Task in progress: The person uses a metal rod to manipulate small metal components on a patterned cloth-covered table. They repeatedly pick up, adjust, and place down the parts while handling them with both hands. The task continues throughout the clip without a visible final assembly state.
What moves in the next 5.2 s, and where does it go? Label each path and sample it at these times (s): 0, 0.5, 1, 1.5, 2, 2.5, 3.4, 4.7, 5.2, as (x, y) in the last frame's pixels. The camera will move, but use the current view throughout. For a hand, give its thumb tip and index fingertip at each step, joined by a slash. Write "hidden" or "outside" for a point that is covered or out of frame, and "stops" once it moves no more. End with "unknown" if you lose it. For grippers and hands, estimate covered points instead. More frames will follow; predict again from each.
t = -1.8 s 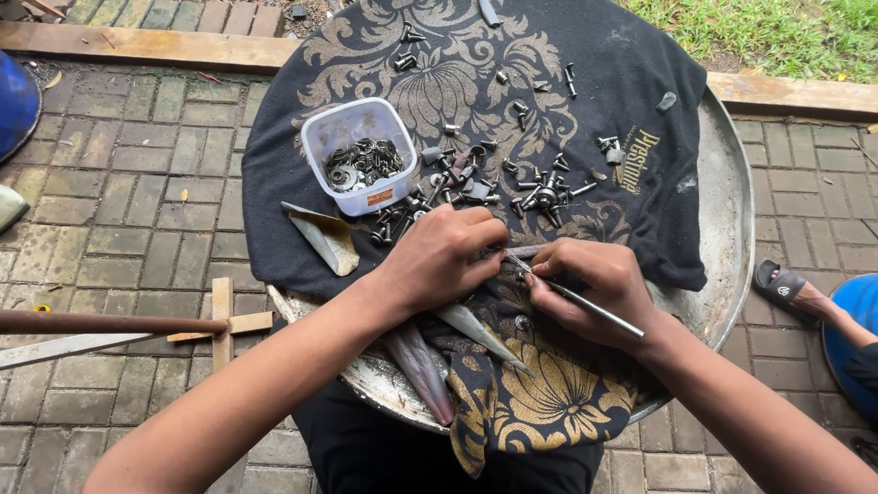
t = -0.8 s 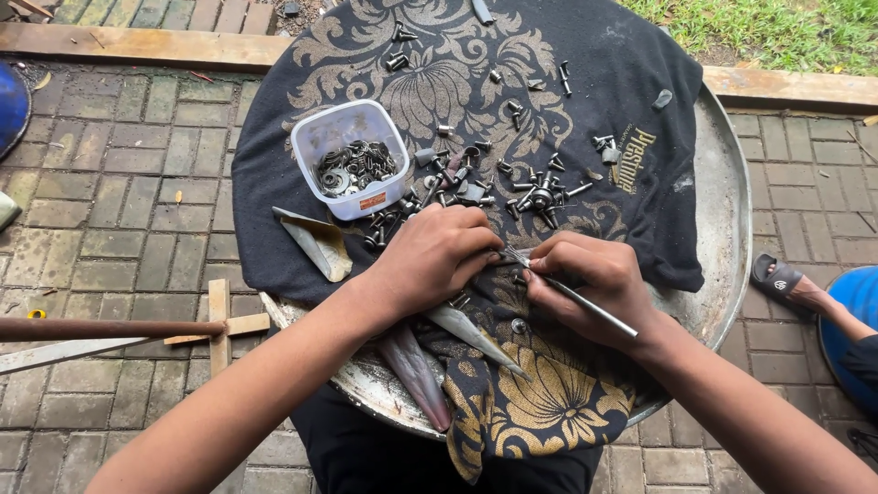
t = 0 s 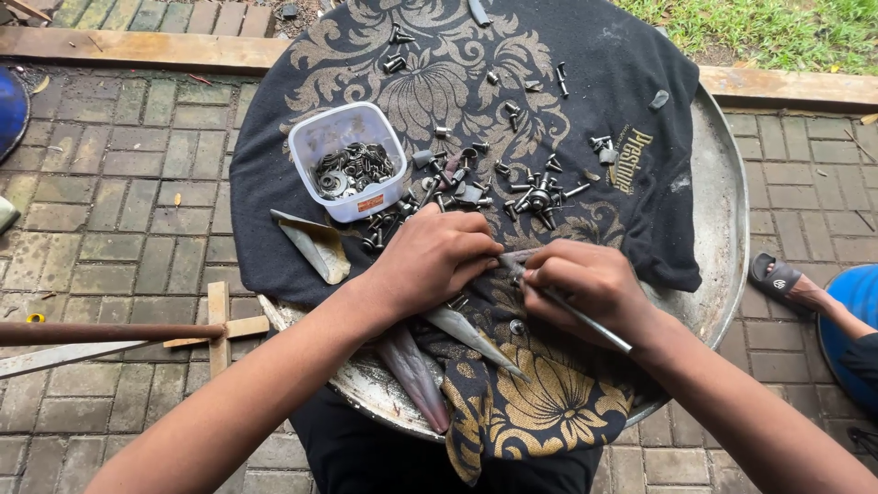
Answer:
thin metal rod tool: (567, 306) (573, 291) (576, 283) (572, 295) (562, 305) (561, 310) (561, 302) (570, 292) (570, 294)
right hand: (519, 285)/(539, 290) (530, 273)/(534, 272) (535, 271)/(539, 268) (530, 281)/(545, 284) (522, 292)/(540, 293) (518, 300)/(539, 300) (524, 288)/(536, 289) (533, 280)/(541, 280) (531, 284)/(541, 283)

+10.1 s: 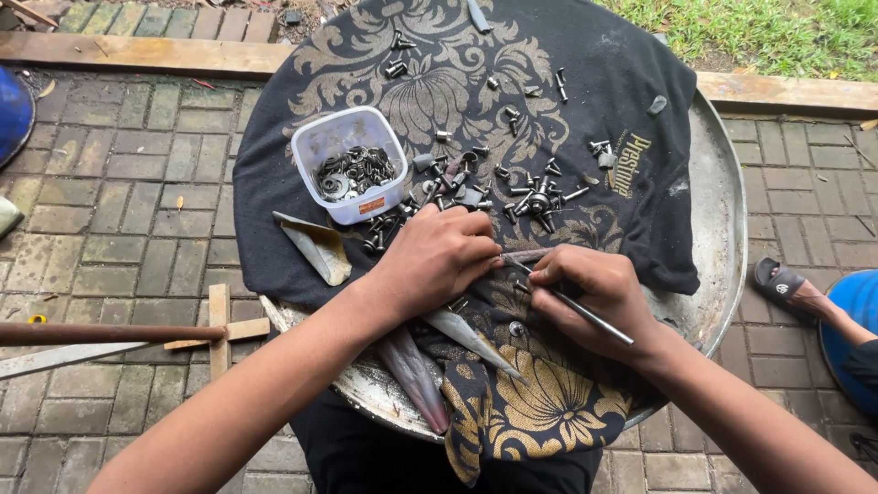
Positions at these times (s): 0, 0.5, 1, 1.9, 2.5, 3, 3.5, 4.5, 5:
thin metal rod tool: (569, 302) (566, 299) (567, 295) (562, 306) (565, 303) (573, 284) stops
right hand: (529, 287)/(541, 288) (526, 285)/(538, 286) (527, 284)/(539, 285) (521, 297)/(535, 297) (525, 292)/(535, 294) (538, 273)/(541, 272) (538, 277)/(540, 276) (534, 280)/(537, 279) (542, 273)/(543, 273)

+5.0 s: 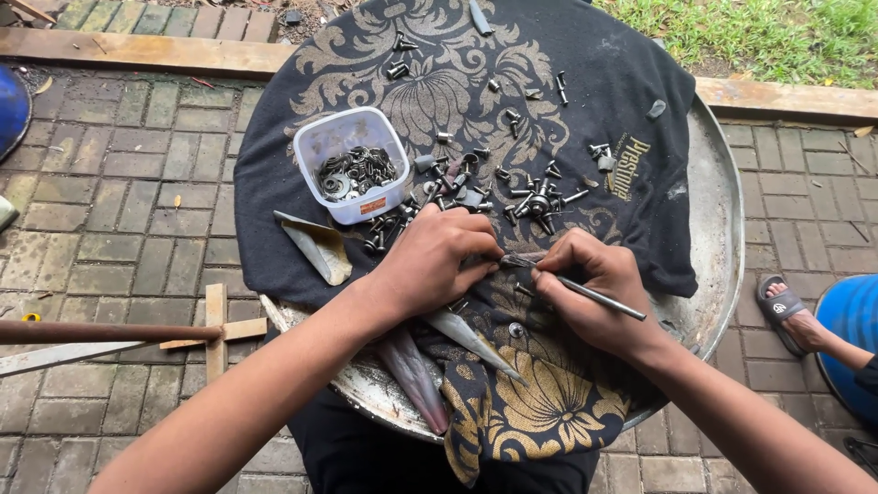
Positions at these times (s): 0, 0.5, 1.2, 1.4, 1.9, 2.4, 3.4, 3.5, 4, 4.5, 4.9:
thin metal rod tool: (575, 287) (577, 287) (574, 293) (566, 299) (571, 291) (566, 298) (569, 304) (570, 300) (567, 306) (562, 311) (561, 311)
left hand: (494, 267)/(496, 263) (496, 266)/(496, 263) (495, 266)/(493, 264) (495, 266)/(491, 265) (496, 266)/(494, 265) (495, 267)/(500, 256) (494, 268)/(510, 251) stops
right hand: (542, 276)/(544, 275) (545, 269)/(547, 268) (535, 279)/(539, 276) (530, 285)/(532, 282) (535, 279)/(535, 276) (529, 283)/(536, 281) (538, 291)/(540, 291) (540, 286)/(540, 286) (538, 292)/(539, 292) (534, 299)/(537, 301) (531, 300)/(536, 301)

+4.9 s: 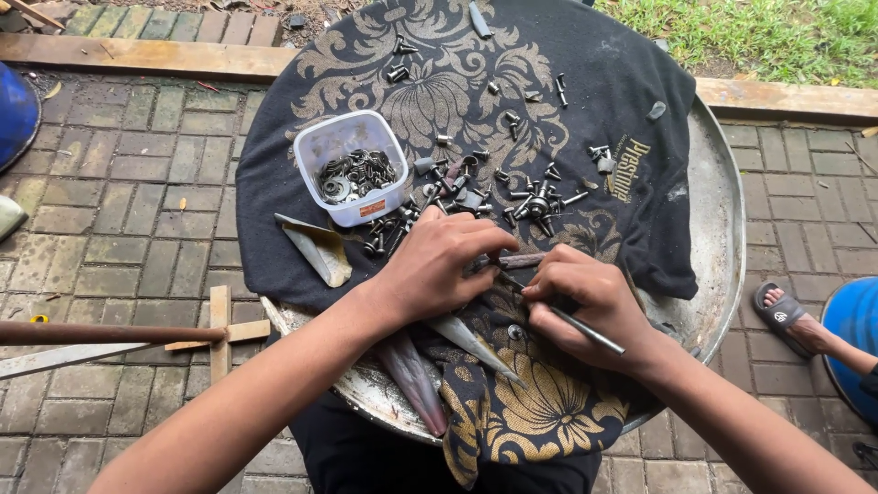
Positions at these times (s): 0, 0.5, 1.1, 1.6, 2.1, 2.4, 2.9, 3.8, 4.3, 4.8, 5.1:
thin metal rod tool: (560, 313) (569, 305) (566, 307) (569, 294) (573, 301) (572, 301) (572, 297) (595, 285) (579, 294) stops
left hand: (494, 267)/(513, 249) (496, 268)/(515, 246) (492, 266)/(516, 245) (494, 267)/(516, 247) (495, 266)/(515, 249) (495, 266)/(515, 248) (492, 268)/(518, 250) (508, 287)/(514, 273) (498, 262)/(496, 257) (499, 264)/(507, 249) (496, 265)/(500, 260)
right hand: (529, 301)/(535, 302) (537, 289)/(539, 291) (538, 295)/(539, 297) (540, 282)/(540, 282) (539, 290)/(539, 290) (539, 289)/(539, 291) (540, 284)/(540, 281) (554, 258)/(567, 257) (542, 270)/(550, 270) stops

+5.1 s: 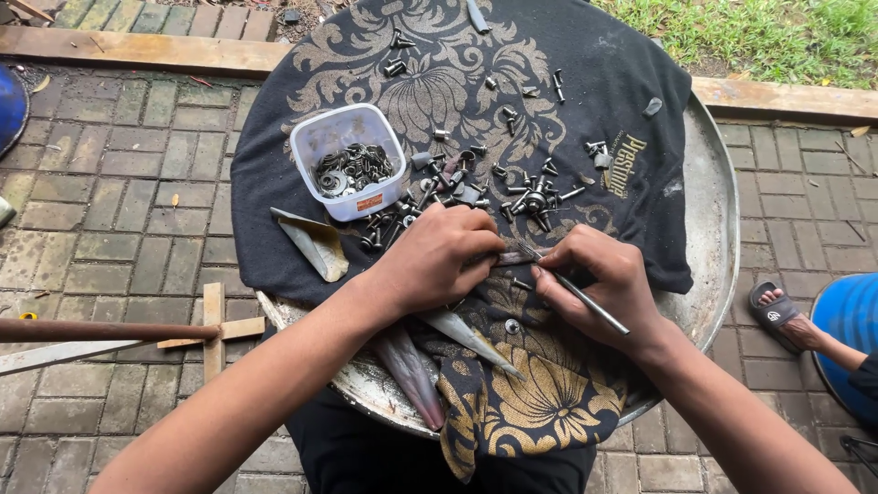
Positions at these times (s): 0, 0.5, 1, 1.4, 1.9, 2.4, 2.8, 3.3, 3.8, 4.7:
thin metal rod tool: (573, 288) (572, 288) (572, 289) (554, 280) (559, 284) (553, 275) (553, 278) (555, 280) (573, 270) (575, 274)
left hand: (493, 260)/(498, 255) (489, 261)/(500, 257) (498, 259)/(499, 252) (498, 265)/(500, 258) (502, 259)/(498, 251) (491, 268)/(493, 256) (495, 262)/(495, 252) (504, 252)/(498, 248) (504, 260)/(523, 246) (508, 260)/(516, 253)
right hand: (536, 269)/(545, 266) (534, 269)/(543, 266) (533, 271)/(541, 268) (523, 267)/(521, 261) (531, 264)/(529, 258) (514, 264)/(515, 256) (510, 271)/(513, 260) (508, 270)/(513, 262) (522, 265)/(527, 260) (521, 265)/(532, 260)

